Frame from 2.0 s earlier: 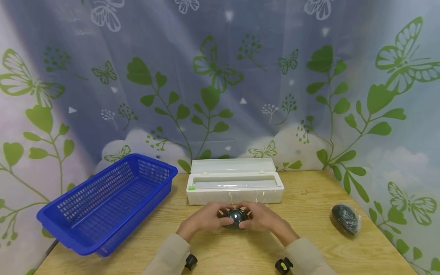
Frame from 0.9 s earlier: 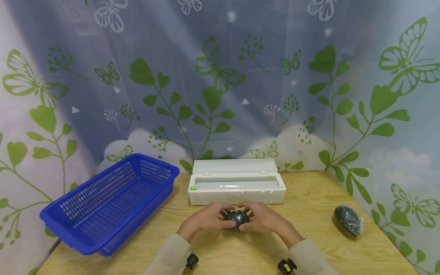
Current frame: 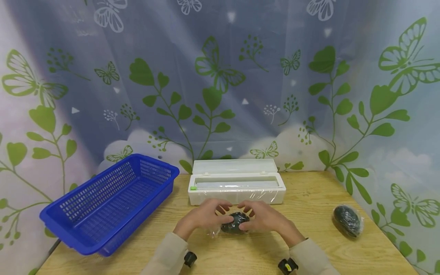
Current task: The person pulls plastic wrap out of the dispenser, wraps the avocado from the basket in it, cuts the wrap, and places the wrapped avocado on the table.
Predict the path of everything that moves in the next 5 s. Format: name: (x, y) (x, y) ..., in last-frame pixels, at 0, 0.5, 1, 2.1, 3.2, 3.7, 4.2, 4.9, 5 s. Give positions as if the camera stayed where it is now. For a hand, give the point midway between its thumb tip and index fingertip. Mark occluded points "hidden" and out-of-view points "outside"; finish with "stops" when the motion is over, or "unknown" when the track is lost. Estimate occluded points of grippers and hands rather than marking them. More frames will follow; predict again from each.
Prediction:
clear plastic wrap sheet: (236, 207) (235, 212) (234, 212) (233, 216) stops
green slide cutter: (194, 188) (194, 188) (194, 188) (194, 188) (193, 187) (194, 187) (195, 188) (204, 188) (206, 188)
left hand: (232, 208) (203, 182) (199, 183) stops
right hand: (238, 213) (241, 208) (242, 208) (236, 203) (200, 190) (199, 190) (201, 189) (212, 188) (214, 188)

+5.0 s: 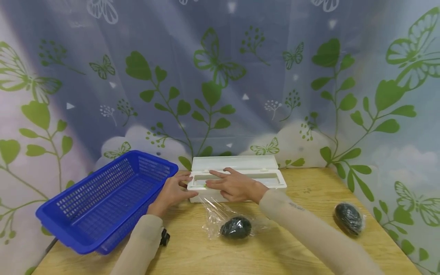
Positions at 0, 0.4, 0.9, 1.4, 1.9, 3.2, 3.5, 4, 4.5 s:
green slide cutter: (206, 186) (207, 186) (209, 185) (211, 186) (217, 185) (253, 185) (259, 184) (262, 184) (267, 184)
right hand: (213, 185) (216, 185) (218, 185) (220, 185) (227, 185) (259, 187) (267, 187) (270, 186) (272, 188)

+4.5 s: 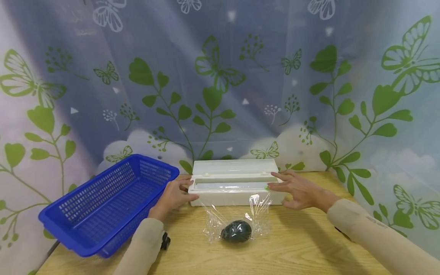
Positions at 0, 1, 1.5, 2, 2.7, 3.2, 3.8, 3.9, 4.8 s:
green slide cutter: (267, 187) (276, 187) (277, 188) (278, 187) (277, 187) (277, 188) (279, 187) (280, 187) hidden
right hand: (272, 191) (280, 191) (280, 190) (283, 190) (281, 189) (278, 189) (281, 189) (281, 190) (272, 186)

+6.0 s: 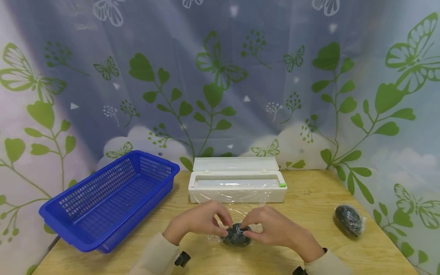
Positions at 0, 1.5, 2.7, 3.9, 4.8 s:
dark green avocado: (236, 236) (237, 226) stops
clear plastic wrap sheet: (236, 219) (238, 215) (238, 221) (236, 226) (236, 228)
left hand: (229, 226) (232, 221) (235, 219) (234, 215) (231, 218)
right hand: (241, 227) (239, 221) (239, 221) (239, 216) (236, 221)

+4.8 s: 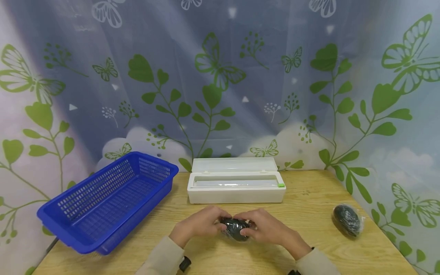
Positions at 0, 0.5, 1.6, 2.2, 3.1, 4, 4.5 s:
dark green avocado: (235, 228) (237, 231) (240, 238) (240, 234) (235, 215) (234, 228) (233, 237)
clear plastic wrap sheet: (235, 228) (239, 239) (240, 245) (241, 242) (235, 215) (234, 231) (233, 235)
left hand: (230, 219) (231, 212) (237, 224) (237, 224) (231, 203) (235, 217) (236, 219)

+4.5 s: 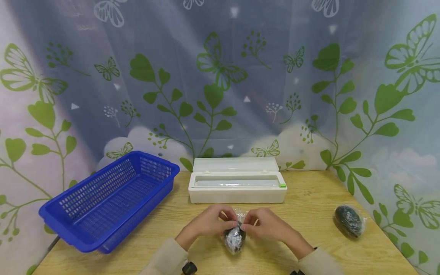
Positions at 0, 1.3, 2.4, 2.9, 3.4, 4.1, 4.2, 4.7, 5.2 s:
dark green avocado: (234, 237) (234, 240) (235, 243) (235, 243) (234, 243) (235, 243) (236, 241) (245, 234) (281, 217)
clear plastic wrap sheet: (234, 235) (234, 240) (235, 242) (235, 242) (234, 242) (235, 242) (236, 240) (245, 233) (281, 217)
left hand: (237, 219) (234, 222) (234, 223) (233, 220) (233, 223) (234, 220) (235, 219) (241, 214) (274, 201)
right hand: (242, 221) (239, 220) (240, 226) (238, 226) (240, 226) (241, 224) (241, 223) (249, 216) (282, 202)

